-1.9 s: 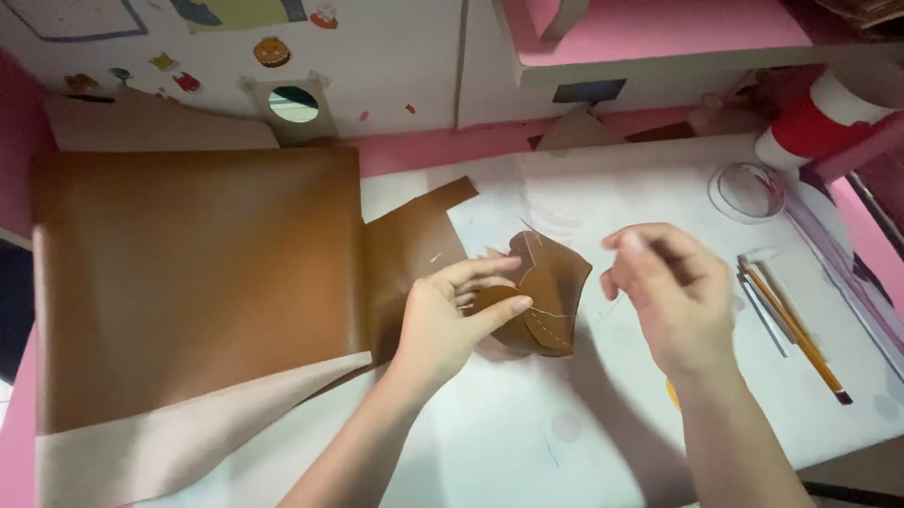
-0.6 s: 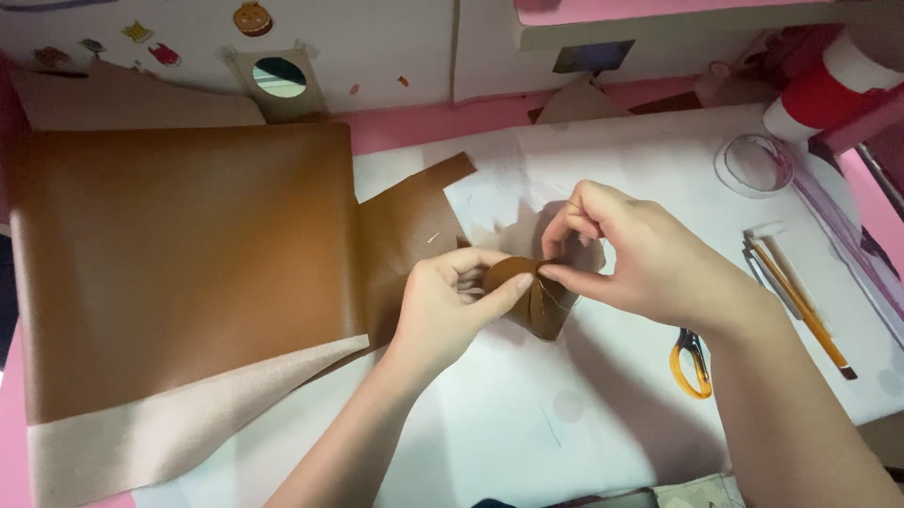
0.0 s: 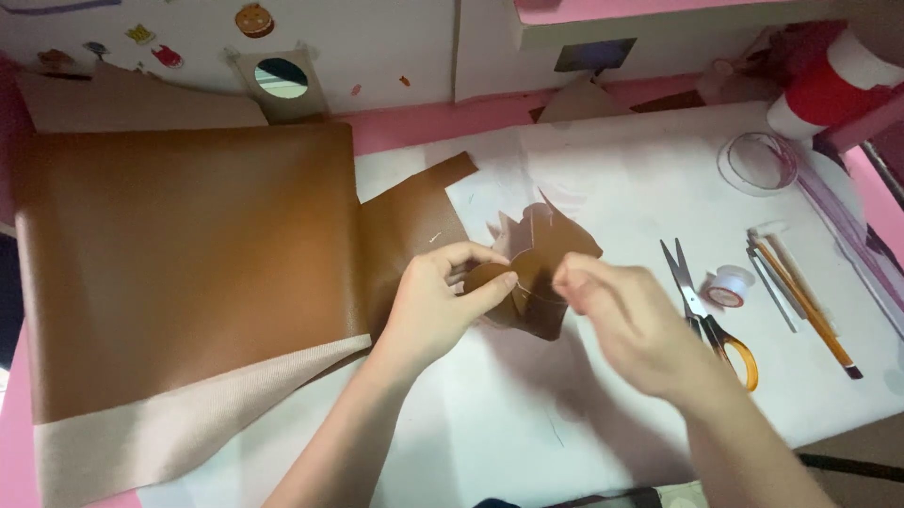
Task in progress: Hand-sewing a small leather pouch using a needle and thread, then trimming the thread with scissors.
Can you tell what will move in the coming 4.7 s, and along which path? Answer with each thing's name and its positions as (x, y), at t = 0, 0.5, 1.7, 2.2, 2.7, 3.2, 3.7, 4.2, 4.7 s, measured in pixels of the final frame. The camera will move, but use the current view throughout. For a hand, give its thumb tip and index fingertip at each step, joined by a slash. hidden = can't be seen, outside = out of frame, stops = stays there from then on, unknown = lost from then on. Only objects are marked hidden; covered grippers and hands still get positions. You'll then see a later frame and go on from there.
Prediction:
small brown leather pouch: (540, 272) (541, 263) (539, 262) (537, 263) (536, 262) (537, 262) (538, 259) (515, 237) (512, 241)
sewing needle with white thread: (562, 268) (524, 273) (512, 279) (509, 282) (513, 278) (509, 279) (507, 282) (510, 272) (501, 286)
left hand: (511, 278)/(511, 261) (504, 269)/(507, 258) (496, 266)/(501, 257) (495, 267)/(502, 258) (491, 266)/(500, 256) (495, 268)/(503, 259) (499, 270)/(507, 270) (497, 264)/(508, 269) (483, 253)/(495, 250)
right hand: (580, 265)/(577, 314) (548, 276)/(535, 272) (533, 288)/(530, 286) (524, 291)/(526, 291) (530, 290)/(529, 291) (525, 294)/(526, 292) (521, 293)/(524, 290) (511, 277)/(511, 274) (507, 314)/(507, 312)

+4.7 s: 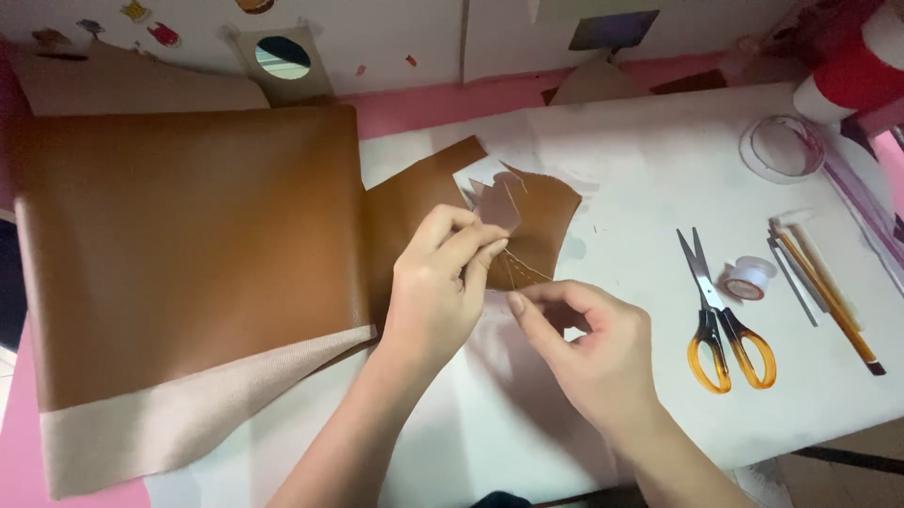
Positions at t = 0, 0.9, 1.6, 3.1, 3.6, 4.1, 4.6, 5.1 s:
small brown leather pouch: (523, 229) (494, 199) (518, 221) (522, 233) stops
sewing needle with white thread: (510, 275) (508, 254) (526, 250) (541, 259) (537, 260) (538, 262) (547, 266) (559, 270)
left hand: (492, 241)/(505, 238) (484, 238)/(497, 243) (525, 252)/(511, 225) (521, 258)/(522, 252) (517, 262)/(516, 256) (519, 263)/(521, 257) (540, 275)/(536, 274) (547, 282)/(542, 277)
right hand: (517, 304)/(516, 302) (509, 260)/(504, 272) (531, 258)/(523, 259) (553, 265)/(547, 261) (547, 273)/(538, 262) (555, 282)/(540, 263) (554, 282)/(550, 269) (567, 274)/(569, 281)

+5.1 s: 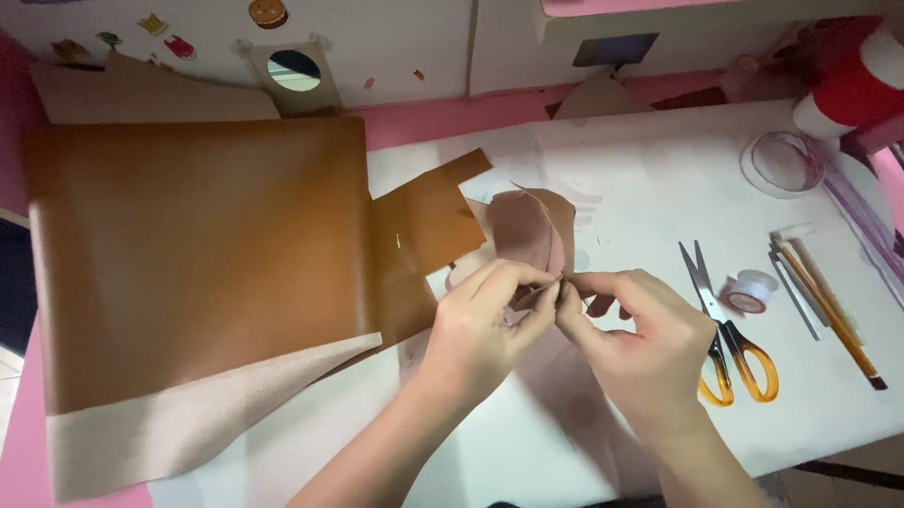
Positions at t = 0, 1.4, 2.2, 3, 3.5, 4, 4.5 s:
left hand: (551, 291)/(546, 286) (533, 282)/(526, 286) (531, 282)/(526, 287) (536, 284)/(541, 282) (544, 288)/(544, 279) stops

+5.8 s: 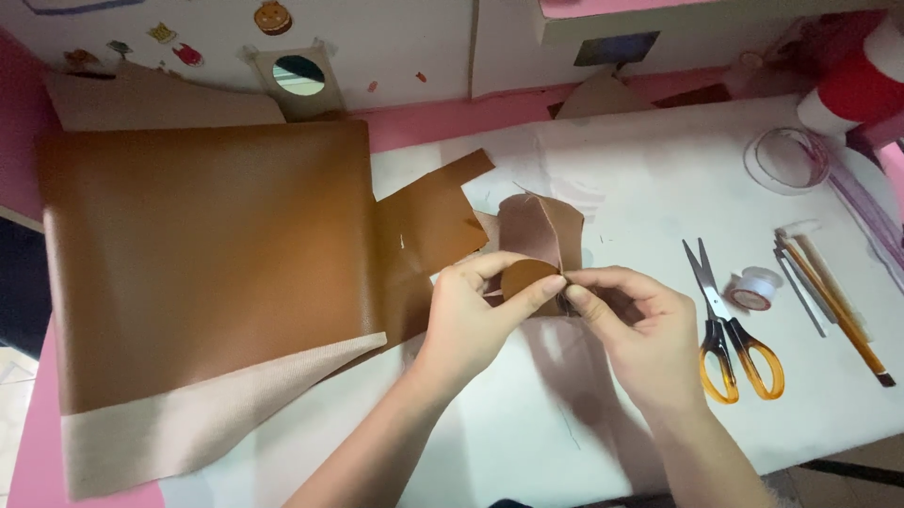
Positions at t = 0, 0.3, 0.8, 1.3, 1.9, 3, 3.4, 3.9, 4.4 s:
small brown leather pouch: (540, 255) (542, 257) (544, 258) (548, 256) (545, 254) (543, 252) (525, 250) (497, 256) (504, 266)
sewing needle with white thread: (566, 281) (569, 278) (572, 272) (568, 266) (565, 263) (558, 261) (564, 273) stops
left hand: (560, 283)/(545, 268) (549, 276)/(547, 265) (542, 272)/(553, 267) (543, 272)/(549, 264) (539, 266)/(539, 261) (534, 266)/(538, 260) (540, 284)/(558, 281) (524, 267)/(537, 260) (544, 279)/(551, 272)
right hand: (561, 290)/(560, 283) (579, 285)/(578, 277) (599, 269)/(587, 266) (605, 265)/(578, 262) (588, 264)/(599, 258) (583, 267)/(585, 262) (568, 274)/(574, 276) (583, 285)/(580, 272) (581, 281)/(571, 279)

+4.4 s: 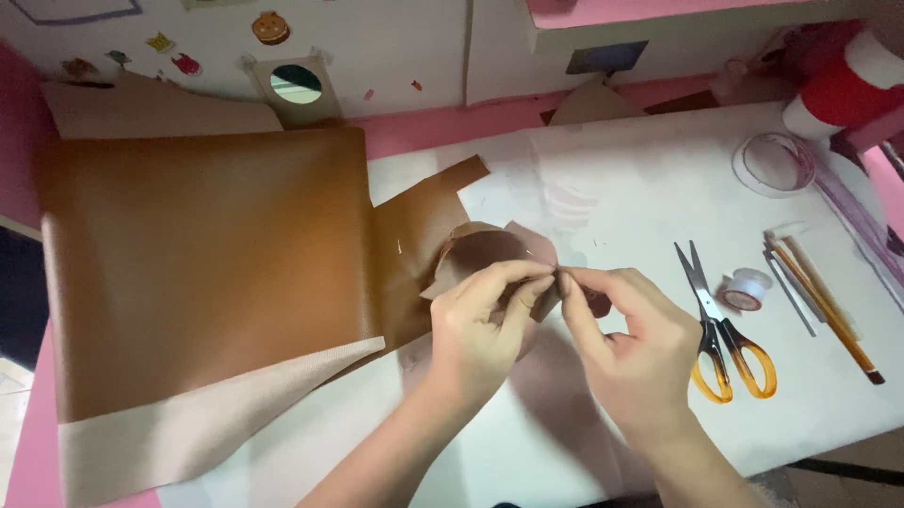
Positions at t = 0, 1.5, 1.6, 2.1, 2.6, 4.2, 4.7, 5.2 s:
small brown leather pouch: (497, 268) (519, 275) (524, 275) (523, 272) (553, 297) (567, 338) (575, 347) (576, 343)
sewing needle with white thread: (557, 271) (568, 292) (567, 292) (566, 292) (768, 81) hidden hidden hidden
left hand: (536, 280)/(543, 274) (563, 319)/(575, 313) (563, 322)/(576, 313) (565, 318)/(577, 311) (586, 340)/(599, 335) (590, 402)/(621, 363) (585, 411)/(619, 331) (579, 415)/(572, 403)
right hand: (572, 282)/(563, 280) (576, 279)/(576, 278) (600, 259)/(619, 275) (573, 285)/(565, 296) (749, 86)/(755, 114) unknown

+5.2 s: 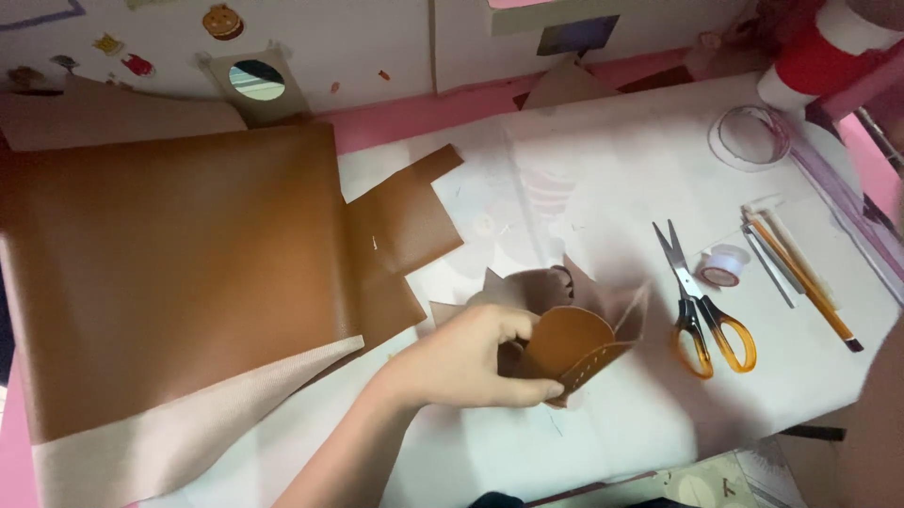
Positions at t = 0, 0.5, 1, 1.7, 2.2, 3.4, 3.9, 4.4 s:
small brown leather pouch: (557, 332) (558, 303) (566, 324) (622, 317) (533, 322) (578, 378) (578, 378) (557, 354)
sewing needle with white thread: hidden (633, 231) hidden hidden hidden (624, 273) hidden hidden
left hand: (562, 404)/(555, 393) (564, 351)/(550, 336) (556, 385)/(561, 366) (549, 340)/(540, 229) (460, 225)/(488, 227) (589, 348)/(646, 350) (487, 415)/(562, 359) (488, 304)/(527, 288)

